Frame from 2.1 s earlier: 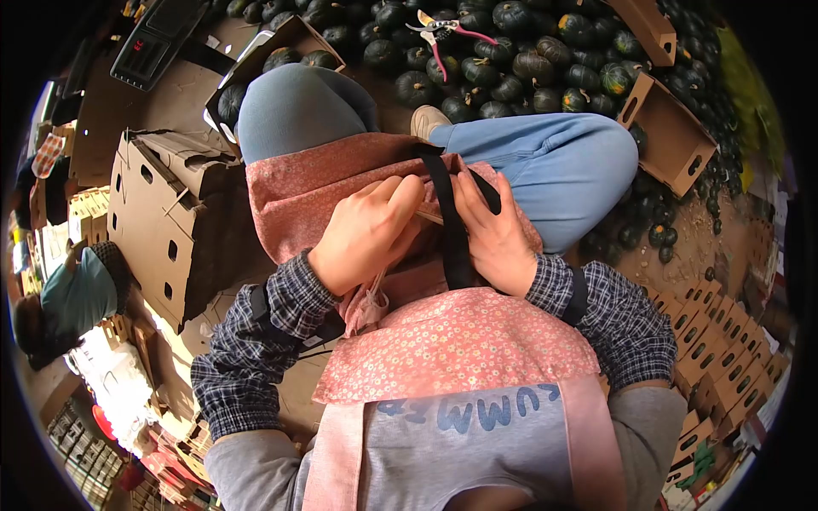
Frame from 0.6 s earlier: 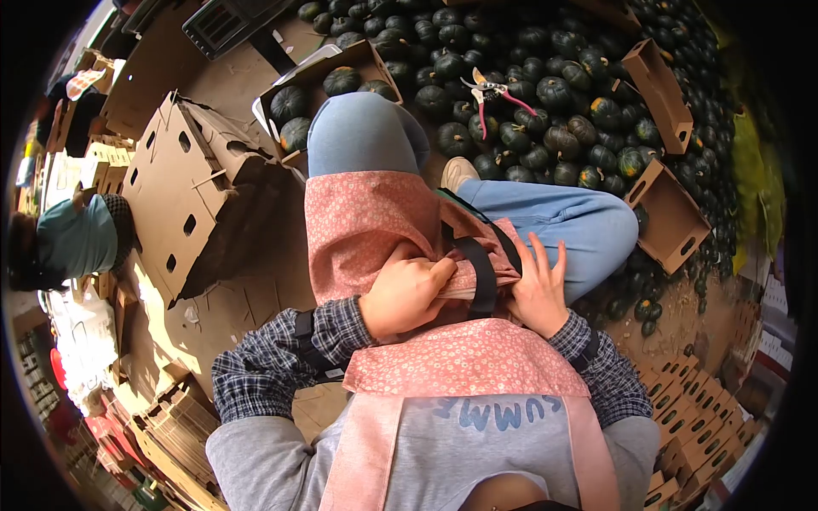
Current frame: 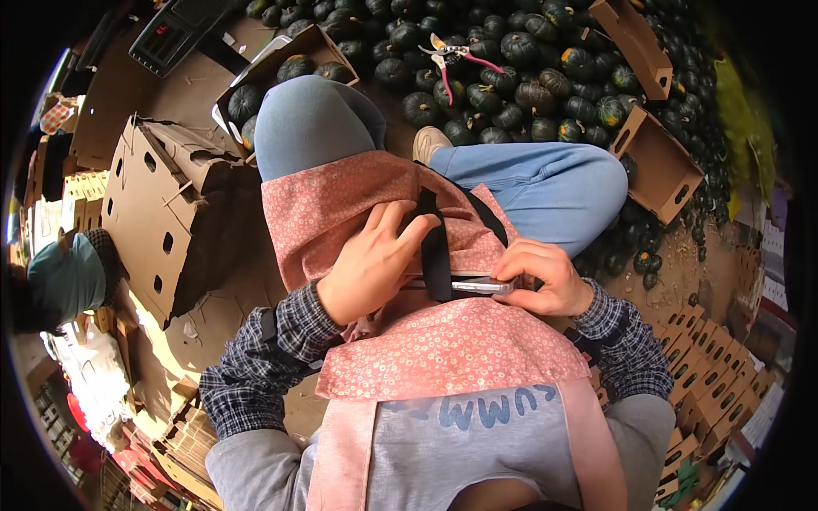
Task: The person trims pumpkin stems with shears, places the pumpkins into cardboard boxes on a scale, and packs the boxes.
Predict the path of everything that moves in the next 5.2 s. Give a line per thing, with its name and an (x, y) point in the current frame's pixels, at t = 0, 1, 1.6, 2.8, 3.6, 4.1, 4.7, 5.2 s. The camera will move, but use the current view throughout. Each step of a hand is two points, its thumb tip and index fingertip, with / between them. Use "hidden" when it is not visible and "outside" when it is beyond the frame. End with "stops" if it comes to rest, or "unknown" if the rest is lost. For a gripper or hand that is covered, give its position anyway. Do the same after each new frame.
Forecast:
smartphone: (481, 286) (412, 230) (408, 232) hidden hidden hidden hidden hidden
pink-handled pruning shears: (447, 55) (447, 55) (447, 55) (447, 55) (447, 55) (447, 54) (426, 24) (417, 17)
open cardboard box: (284, 70) (284, 70) (284, 70) (284, 70) (294, 73) (287, 93) (279, 88) (279, 88)
left hand: (405, 260)/(434, 222) (402, 233)/(444, 207) (338, 219)/(448, 211) (379, 260)/(397, 240) (265, 90)/(257, 86) (265, 173)/(254, 170) (367, 69)/(361, 62) (377, 51)/(362, 42)
right hand: (503, 295)/(509, 280) (509, 231)/(502, 233) (495, 267)/(485, 253) (513, 290)/(500, 267) unknown

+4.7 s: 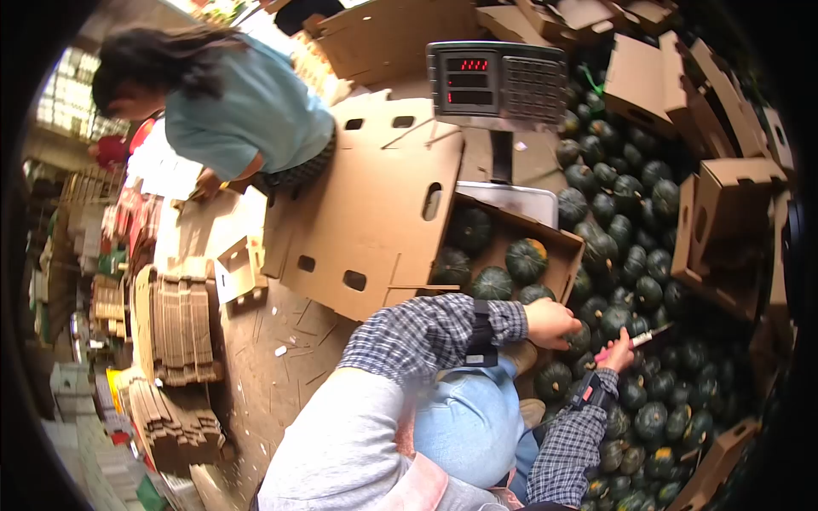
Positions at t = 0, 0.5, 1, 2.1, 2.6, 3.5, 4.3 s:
pink-handled pruning shears: (635, 341) (640, 321) (614, 339) (624, 370) (605, 365) (605, 365) (613, 346)
open cardboard box: (505, 262) (505, 262) (505, 262) (509, 265) (507, 270) (499, 282) (504, 279)
dark green pumpkin: hidden hidden (558, 287) (510, 253) stops
left hand: (560, 348)/(566, 332) (584, 337)/(588, 309) (561, 253)/(579, 270) (503, 339)/(515, 311) (478, 301)/(465, 318) (468, 318)/(469, 317) (516, 302)/(520, 282)
right hand: (623, 326)/(616, 336) (618, 310)/(626, 312) (585, 353)/(610, 350) (604, 374)/(628, 392) (559, 327)/(583, 324) (548, 335)/(561, 320) (614, 378)/(615, 375)

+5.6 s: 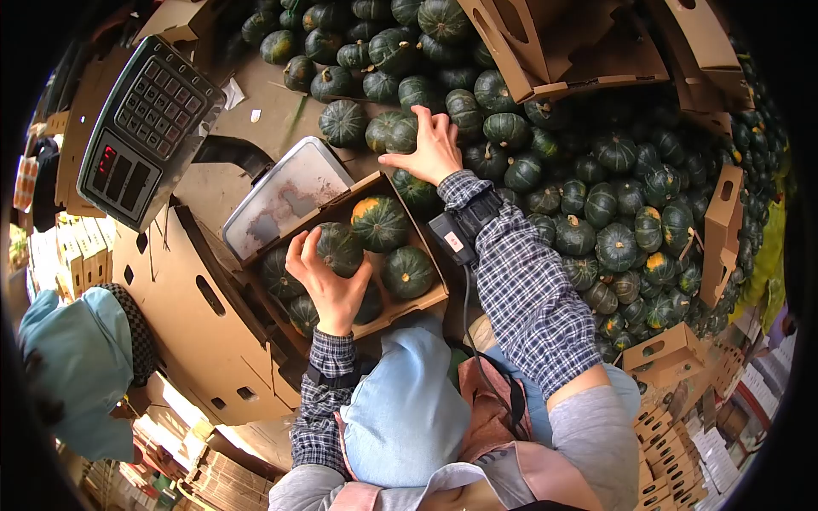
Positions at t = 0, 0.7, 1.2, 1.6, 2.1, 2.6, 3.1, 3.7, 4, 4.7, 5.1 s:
pink-handled pruning shears: hidden hidden hidden (502, 231) (495, 302) (459, 308) (454, 311) (541, 255) (506, 275) stops
green pumpkin with light patch: hidden hidden (499, 254) (401, 289) (381, 286) (402, 309) (401, 315) (327, 260) (330, 243) stops
left hand: (357, 260)/(316, 229) (359, 260)/(318, 234) (390, 296)/(416, 235) (358, 294)/(397, 260) (323, 288)/(378, 265) (358, 290)/(417, 286) (357, 290)/(423, 296) (350, 278)/(315, 255) (353, 275)/(335, 255) (394, 341)/(386, 338) (399, 354)/(393, 338)
right hand: (391, 162)/(415, 111) (413, 189)/(393, 172) (542, 238)/(483, 234) (486, 270)/(543, 233) (504, 351)/(521, 295) (503, 324)/(481, 273) (492, 333)/(481, 282) (542, 278)/(563, 269) (421, 213)/(410, 185) (350, 169)/(328, 146) (392, 142)/(392, 108)

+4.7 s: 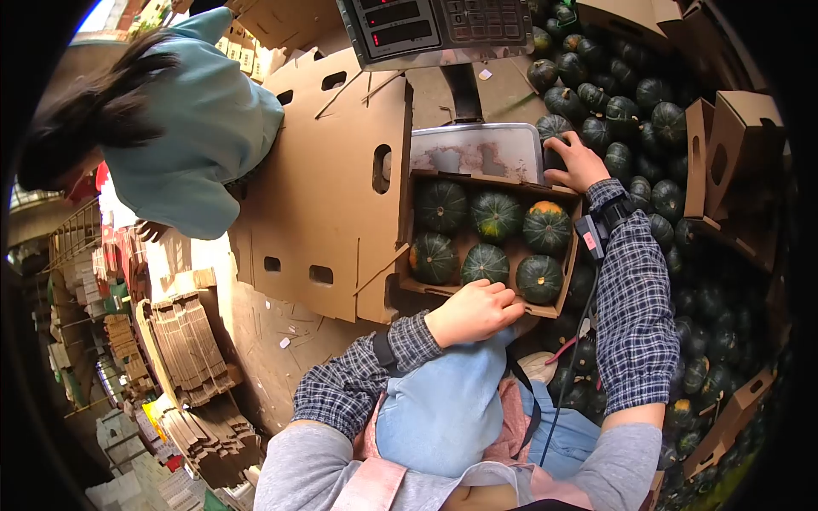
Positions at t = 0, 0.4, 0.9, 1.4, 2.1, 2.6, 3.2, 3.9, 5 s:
open cardboard box: (489, 243) (489, 243) (493, 247) (546, 337) (267, 334) (283, 348) (287, 359) stops
open cardboard box: hidden hidden hidden hidden hidden hidden hidden (602, 246) (510, 213)
stack of flat cardboard blanks: (326, 192) (326, 192) (326, 192) (326, 192) (326, 192) (326, 192) (326, 192) (326, 192) (336, 178)
green pumpkin with light patch: (495, 215) (495, 215) (495, 215) (600, 268) (250, 332) hidden hidden hidden hidden
left hand: (509, 320)/(506, 314) (494, 336)/(499, 320) (424, 283)/(429, 280) (462, 344)/(474, 332) (278, 371)/(282, 362) (291, 341)/(311, 337) (369, 390)/(371, 373) (229, 450)/(230, 437) (253, 206)/(245, 203)
right hand: (551, 173)/(547, 144) (589, 179)/(602, 156) (569, 259)/(571, 245) (681, 375)/(696, 330) (655, 397)/(664, 343) (717, 395)/(717, 385) unknown

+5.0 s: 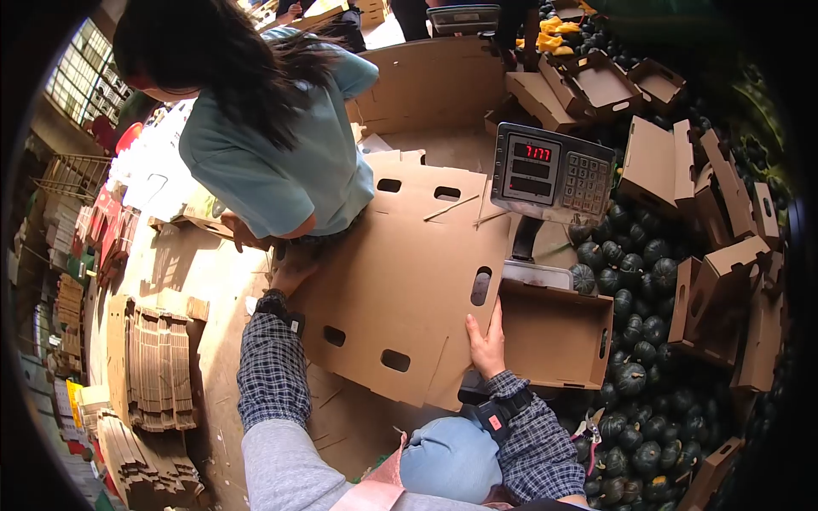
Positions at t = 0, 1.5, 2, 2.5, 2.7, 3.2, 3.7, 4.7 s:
open cardboard box: (552, 337) (552, 337) (552, 337) (552, 337) (552, 337) (509, 330) stops
stack of flat cardboard blanks: (403, 275) (407, 281) (360, 260) (354, 247) (347, 249) stops
green pumpkin with orange spot: (630, 379) (630, 379) (630, 379) (630, 379) (630, 379) (630, 379) (630, 376) (575, 367)
left hand: (316, 269)/(300, 261) (319, 256)/(303, 245) (280, 259)/(270, 252) (321, 197)/(305, 178) (508, 330)/(518, 291) (484, 379)/(502, 367) (582, 402)/(589, 387) (568, 352)/(579, 345)
right hand: (469, 316)/(498, 293) (469, 318)/(498, 290) (423, 253)/(441, 219) (552, 343)/(554, 333) (628, 375)/(633, 373) (569, 376)/(574, 372) (627, 372)/(641, 376) (558, 450)/(597, 423)

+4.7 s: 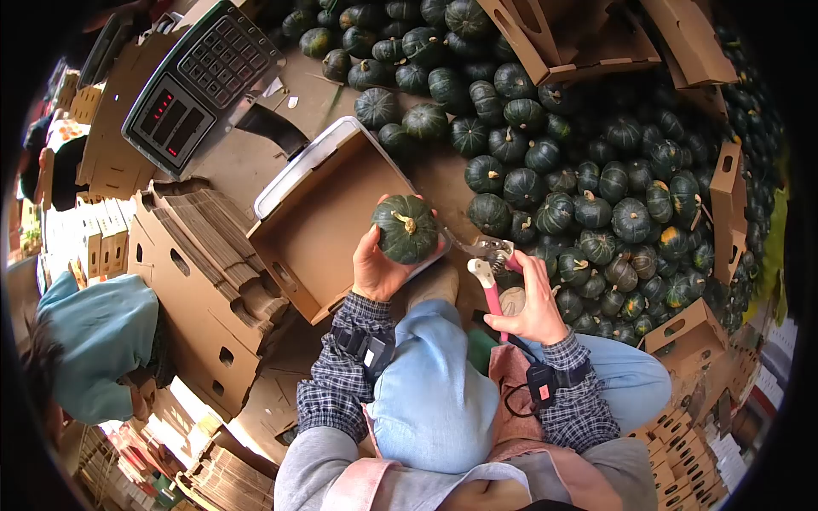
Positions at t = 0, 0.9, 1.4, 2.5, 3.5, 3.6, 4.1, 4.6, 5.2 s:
pink-handled pruning shears: (489, 259) (562, 210) (619, 210) (482, 244) (463, 175) (461, 177) (449, 206) (494, 216) (498, 226)
green pumpkin with orange spot: (405, 229) (369, 194) (340, 189) stops
dark green pumpkin: (592, 211) (592, 211) (592, 211) (424, 232) (381, 219) (378, 208) stops
dark green pumpkin: (484, 174) (484, 174) (484, 174) (484, 174) hidden hidden (450, 223) (428, 242) (454, 262)
left hand: (374, 225)/(396, 193) (390, 205)/(366, 168) (405, 217)/(401, 199) (389, 198)/(430, 196) (407, 232)/(389, 197) (392, 215)/(380, 190) (415, 220)/(416, 178) (377, 223)/(420, 198) (426, 208)/(473, 243)
right hand: (489, 316)/(516, 251) (536, 223)/(564, 224) (594, 202)/(613, 227) (490, 278)/(511, 225) (484, 177)/(481, 162) (486, 178)/(480, 163) (463, 224)/(466, 189) (506, 228)/(506, 182) (528, 218)/(522, 193)

